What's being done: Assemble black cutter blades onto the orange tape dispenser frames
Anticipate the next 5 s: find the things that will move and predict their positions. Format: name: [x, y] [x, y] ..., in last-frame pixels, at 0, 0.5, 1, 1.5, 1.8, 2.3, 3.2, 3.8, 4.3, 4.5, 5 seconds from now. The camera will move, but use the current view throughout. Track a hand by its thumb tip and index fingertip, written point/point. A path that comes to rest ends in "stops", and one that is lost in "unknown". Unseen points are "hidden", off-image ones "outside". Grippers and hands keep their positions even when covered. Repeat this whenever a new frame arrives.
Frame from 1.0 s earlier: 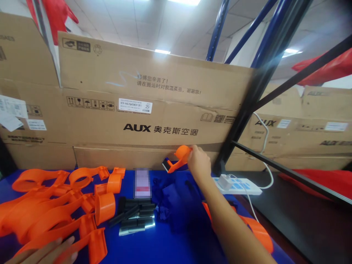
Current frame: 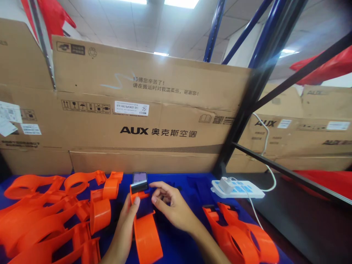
orange tape dispenser frame: [144, 229] [141, 235] [139, 238] [130, 241] [133, 244] [136, 245] [141, 247] [139, 249] [138, 251] [140, 250] [133, 249]
black cutter holder: [139, 188] [141, 194] [141, 196] [135, 195] [139, 200] [142, 201] [140, 206] [139, 205] [138, 207] [140, 205] [141, 210]
blue plastic guard plate: [145, 206] [144, 214] [145, 216] [176, 195] [183, 196] hidden hidden hidden hidden hidden hidden
small blue plastic clip: hidden hidden hidden hidden hidden hidden [149, 211] hidden hidden hidden [167, 200]
left hand: [139, 194]/[141, 190] [140, 197]/[143, 194] [140, 197]/[143, 195] [134, 195]/[137, 206] [136, 201]/[137, 211] [139, 204]/[140, 212] [144, 204]/[143, 215] [141, 202]/[142, 221] [141, 202]/[137, 238] [142, 203]/[144, 216] [141, 203]/[147, 218]
right hand: [152, 195]/[150, 187] [147, 207]/[143, 207] [150, 206]/[143, 210] [174, 188]/[170, 185] [192, 184]/[186, 180] [189, 187]/[186, 177] [154, 214]/[148, 194] [150, 214]/[147, 193] [153, 217]/[148, 196] [150, 216]/[148, 195] [168, 198]/[160, 198]

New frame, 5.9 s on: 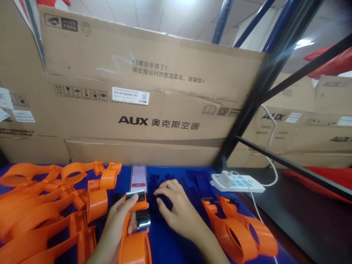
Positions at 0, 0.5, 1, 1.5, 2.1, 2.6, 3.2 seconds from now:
orange tape dispenser frame: [131, 239] [132, 239] [137, 243] [138, 245] [138, 248] [114, 235] [119, 239]
black cutter holder: [136, 197] [135, 196] [143, 200] [145, 214] hidden hidden hidden
silver serrated blade: hidden hidden hidden hidden [145, 199] [169, 184] [144, 236]
right hand: [161, 198]/[154, 196] [158, 202]/[156, 205] [152, 202]/[146, 194] [150, 216]/[147, 212] [150, 199]/[148, 199] [168, 186]/[167, 190] [151, 231]/[149, 230]

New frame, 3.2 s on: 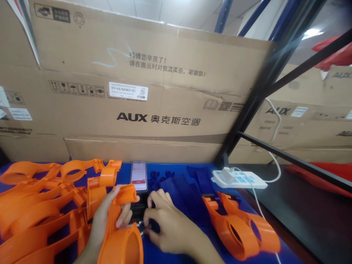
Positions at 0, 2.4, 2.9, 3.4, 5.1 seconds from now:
orange tape dispenser frame: [118, 235] [149, 242] stops
orange tape dispenser frame: [231, 232] hidden hidden [133, 212] hidden
black cutter holder: [209, 197] hidden hidden [122, 170] hidden
blue plastic guard plate: hidden hidden hidden [130, 185] [139, 196]
left hand: [122, 184]/[133, 197] [148, 205]/[152, 203] [143, 214]/[146, 217] [120, 180]/[128, 173] unknown

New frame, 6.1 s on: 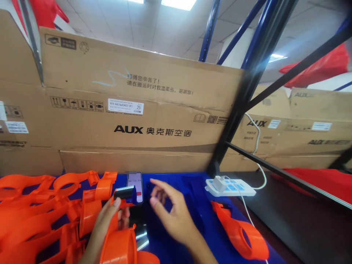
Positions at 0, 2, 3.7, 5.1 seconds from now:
orange tape dispenser frame: [117, 242] [112, 237] [104, 242] hidden
black cutter holder: [124, 194] [128, 208] [144, 234] hidden
silver serrated blade: hidden hidden [122, 197] [152, 205]
small blue plastic clip: [134, 194] [164, 197] hidden hidden
left hand: [123, 196]/[126, 206] [127, 201]/[133, 210] [117, 197]/[132, 203] unknown
right hand: [155, 195]/[153, 179] [164, 198]/[153, 198] [154, 238]/[150, 233] [159, 202]/[158, 208]

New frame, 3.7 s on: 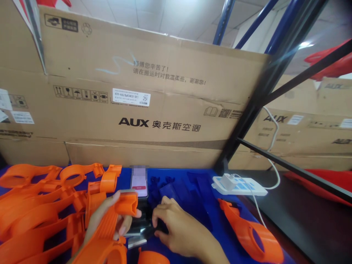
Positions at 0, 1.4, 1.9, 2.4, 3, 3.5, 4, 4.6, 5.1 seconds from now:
orange tape dispenser frame: [109, 236] hidden [109, 238] [138, 214] [237, 219] [236, 243] [235, 259] stops
orange tape dispenser frame: [251, 235] [251, 235] [251, 235] [251, 235] [251, 235] [251, 235] [259, 245] [277, 238] [155, 236]
black cutter holder: hidden hidden hidden hidden hidden hidden [234, 206] [233, 189] [137, 183]
silver serrated blade: [128, 191] [158, 201] [144, 239] [144, 241] [144, 244] [144, 244] [144, 244] [144, 244] hidden
right hand: [160, 233]/[156, 228] [166, 198]/[165, 205] [150, 229]/[151, 233] [145, 241]/[147, 189] [231, 218]/[234, 200] unknown

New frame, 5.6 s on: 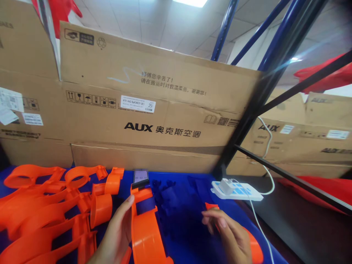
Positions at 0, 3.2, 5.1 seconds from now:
black cutter holder: [140, 184] hidden [146, 208]
right hand: [216, 216]/[205, 215] [175, 193]/[171, 183] [156, 221]/[158, 193]

